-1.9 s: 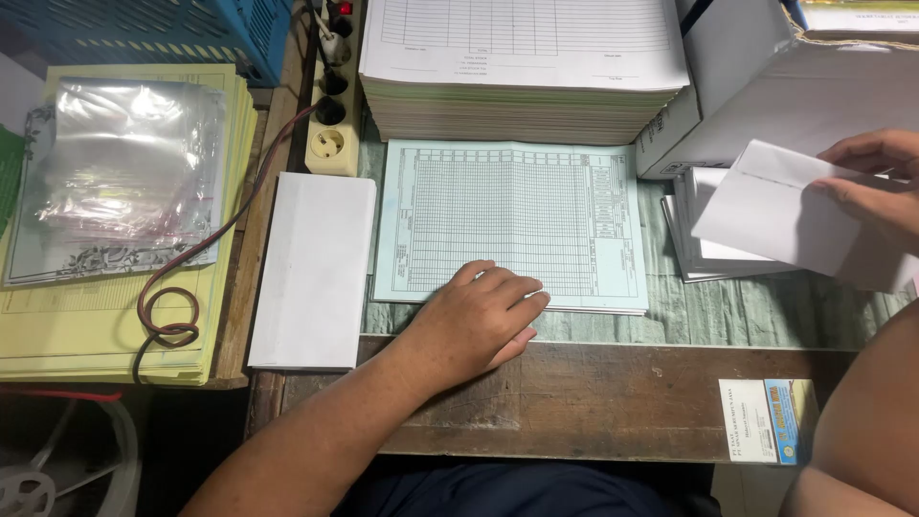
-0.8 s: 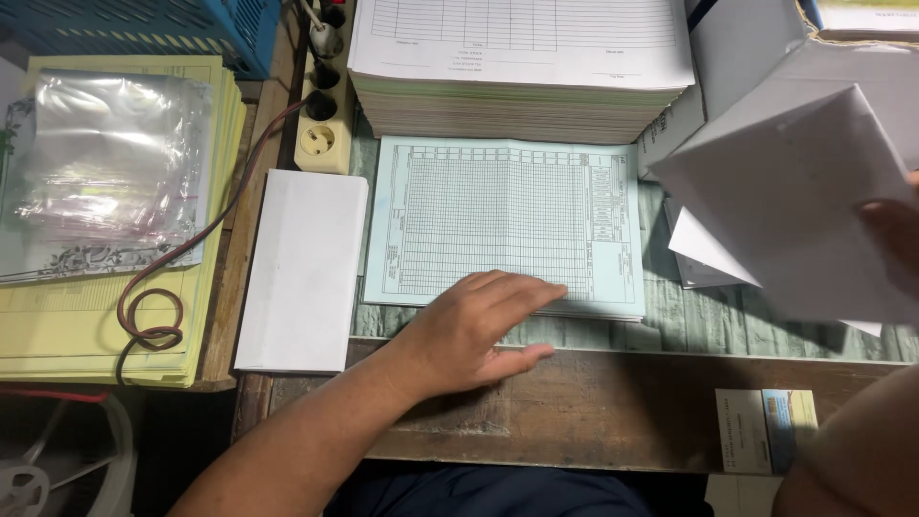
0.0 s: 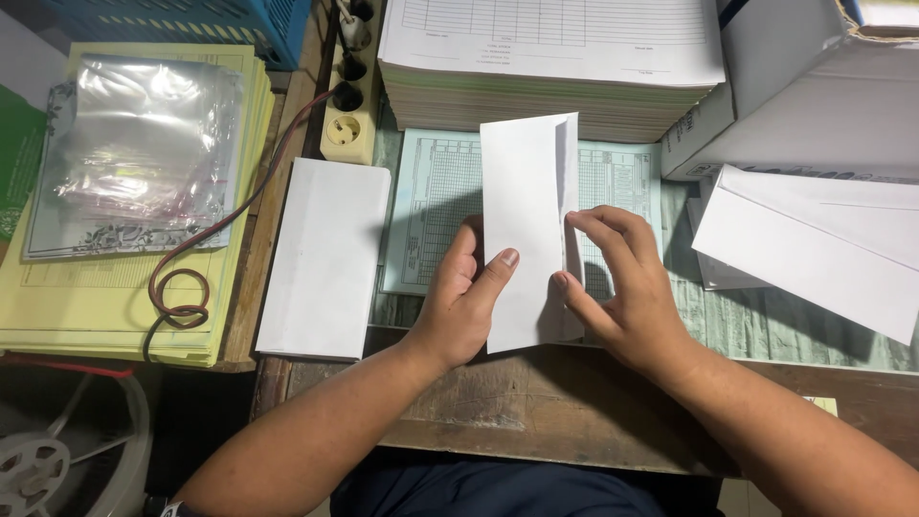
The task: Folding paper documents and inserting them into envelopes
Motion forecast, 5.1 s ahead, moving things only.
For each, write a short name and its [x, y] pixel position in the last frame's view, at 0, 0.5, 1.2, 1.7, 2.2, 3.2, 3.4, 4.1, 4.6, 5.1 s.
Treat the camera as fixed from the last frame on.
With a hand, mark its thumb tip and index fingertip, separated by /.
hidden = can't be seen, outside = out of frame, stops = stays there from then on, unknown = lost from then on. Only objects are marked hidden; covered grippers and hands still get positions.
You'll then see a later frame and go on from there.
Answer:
white envelope: [528, 234] [547, 224] [562, 228] [550, 220] [563, 233] [532, 231] [541, 260] [565, 330] [586, 379] [450, 270]
folded printed paper form: hidden hidden hidden hidden [639, 178] [667, 243] [620, 250] [617, 269] [609, 299] [606, 266]
left hand: [519, 251]/[528, 237] [515, 253]/[520, 237] [528, 263]/[537, 235] [522, 266]/[533, 238] [525, 264]/[534, 258] [506, 247]/[448, 177] [531, 273]/[507, 202] [558, 355]/[493, 278] [539, 441]/[575, 331] [430, 360]/[364, 214]
right hand: [562, 271]/[571, 218] [606, 255]/[640, 205] [589, 264]/[594, 247] [596, 267]/[594, 210] [585, 276]/[593, 250] [657, 207]/[643, 218] [644, 218]/[642, 233] [628, 238]/[626, 253] [608, 267]/[608, 282] [620, 239]/[623, 250]

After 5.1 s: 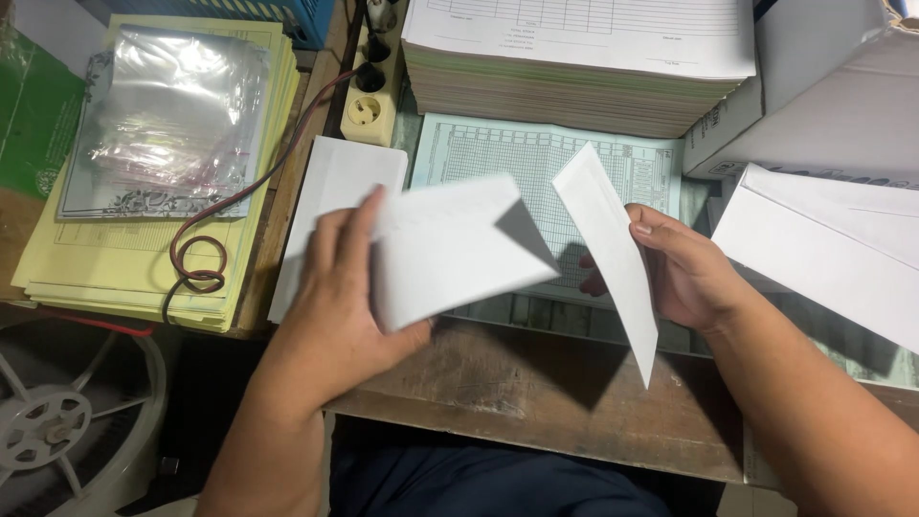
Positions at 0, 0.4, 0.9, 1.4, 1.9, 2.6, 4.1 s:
white envelope: [457, 251] [357, 206] [357, 206] [363, 223] [367, 223] [319, 204] hidden
folded printed paper form: [615, 258] [616, 250] [601, 259] [597, 260] [588, 266] [622, 228] [571, 251]
stack of white envelopes: [333, 194] [333, 194] [333, 194] [339, 229] [349, 232] [319, 212] [588, 305]
left hand: [431, 339]/[376, 191] [394, 275]/[298, 208] [386, 270]/[318, 217] [396, 235]/[297, 192] [378, 229]/[286, 175] [338, 233]/[272, 175] [466, 320]/[440, 273]
right hand: [631, 232]/[633, 244] [635, 227]/[628, 234] [623, 230]/[614, 250] [628, 232]/[623, 246] [618, 238]/[616, 251] [646, 210]/[645, 194] [688, 301]/[696, 264]

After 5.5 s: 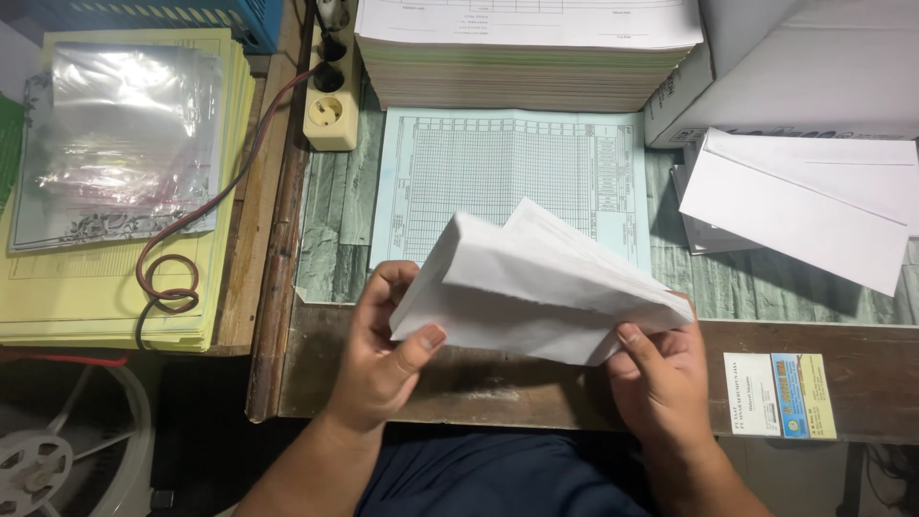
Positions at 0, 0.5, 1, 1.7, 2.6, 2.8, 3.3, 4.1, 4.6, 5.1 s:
stack of white envelopes: [531, 294] [537, 283] [591, 315] [468, 258] [314, 233] [310, 231] [313, 234] stops
left hand: [437, 334]/[423, 284] [534, 324]/[499, 277] [534, 343]/[535, 315] [488, 296]/[384, 187] [378, 236]/[248, 151] [373, 217]/[247, 158] [374, 214]/[280, 166] [373, 217]/[290, 185] [374, 219]/[279, 187] [354, 244]/[290, 193]
right hand: [625, 327]/[646, 293] [594, 340]/[600, 308] [583, 338]/[575, 310] [486, 290]/[477, 247] [553, 266]/[551, 224] [584, 250]/[581, 196] [563, 263]/[558, 206] [551, 278]/[544, 218] [538, 297]/[526, 250] [539, 292]/[529, 262]

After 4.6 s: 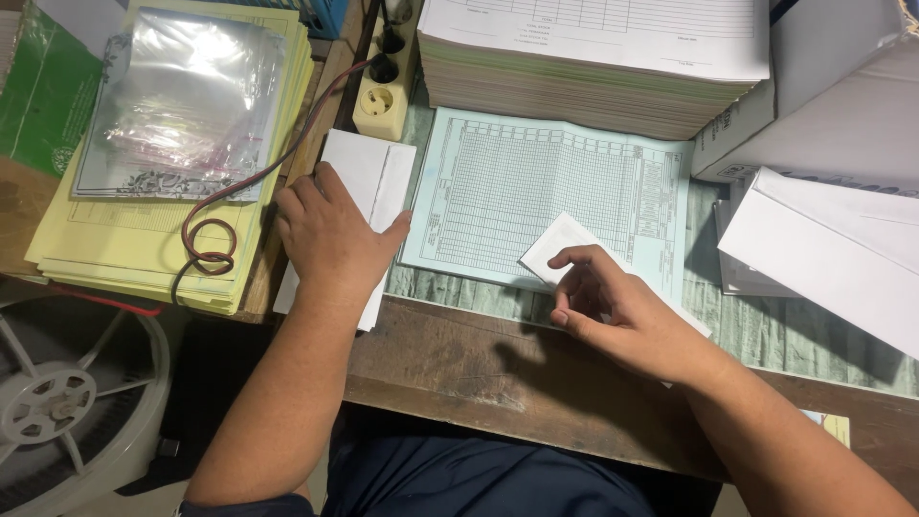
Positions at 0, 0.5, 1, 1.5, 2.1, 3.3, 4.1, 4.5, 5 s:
folded printed paper form: [566, 248] [566, 248] [566, 248] [566, 248] [587, 280] [592, 270] [591, 215] [575, 195] [581, 172]
left hand: [406, 215]/[322, 171] [385, 236]/[332, 179] [346, 341]/[379, 226] [350, 328]/[402, 272] [360, 343]/[396, 277] [554, 317]/[555, 304] [547, 226]/[550, 220] [480, 191]/[494, 172] [449, 184]/[466, 177]
right hand: [557, 315]/[552, 267] [559, 310]/[554, 279] [582, 283]/[578, 272] [584, 278]/[580, 265] [601, 336]/[608, 239] [598, 304]/[614, 237] [624, 216]/[625, 203] [660, 211]/[664, 188] [680, 225]/[696, 205]

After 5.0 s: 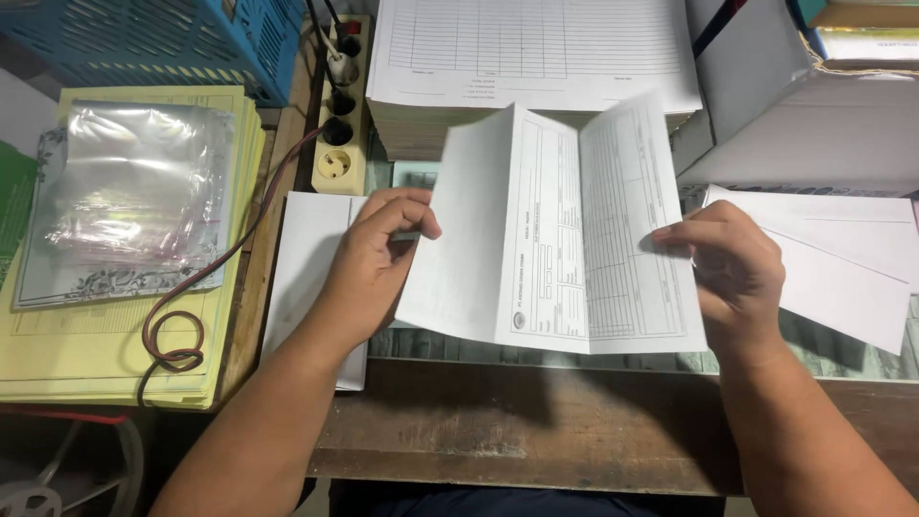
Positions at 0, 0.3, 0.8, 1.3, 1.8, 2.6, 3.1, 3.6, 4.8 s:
folded printed paper form: [550, 234] [573, 247] [521, 262] [516, 228] [515, 387] [589, 215] [603, 162] [551, 197] [535, 245]
left hand: [420, 247]/[436, 240] [458, 272]/[487, 253] [494, 322]/[520, 302] [425, 248]/[438, 217] [499, 355]/[533, 339] [367, 268]/[487, 240] [504, 286]/[464, 199] [505, 292]/[470, 222] [531, 328]/[531, 291]
right hand: [650, 259]/[661, 239] [662, 258]/[636, 246] [593, 279]/[617, 255] [655, 236]/[675, 200] [669, 288]/[588, 243] [686, 205]/[699, 187] [664, 219]/[683, 191] [574, 288]/[582, 228] [583, 285]/[581, 238]

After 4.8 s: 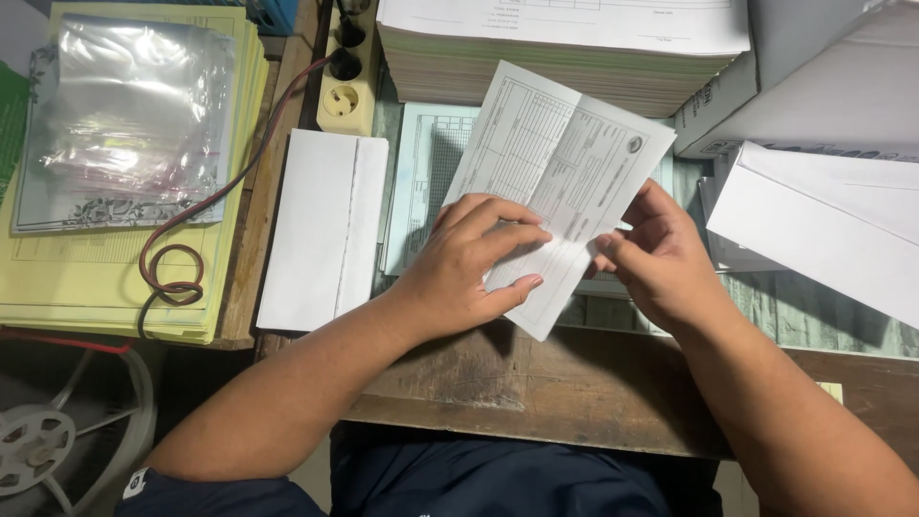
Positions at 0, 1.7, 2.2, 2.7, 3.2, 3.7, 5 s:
folded printed paper form: [549, 194] [553, 215] [553, 215] [553, 215] [553, 215] [549, 211] [583, 234]
left hand: [538, 279]/[542, 240] [513, 301]/[518, 241] [511, 299]/[516, 241] [513, 297]/[517, 233] [510, 261]/[488, 195] [483, 258]/[502, 206] [506, 280]/[519, 234]

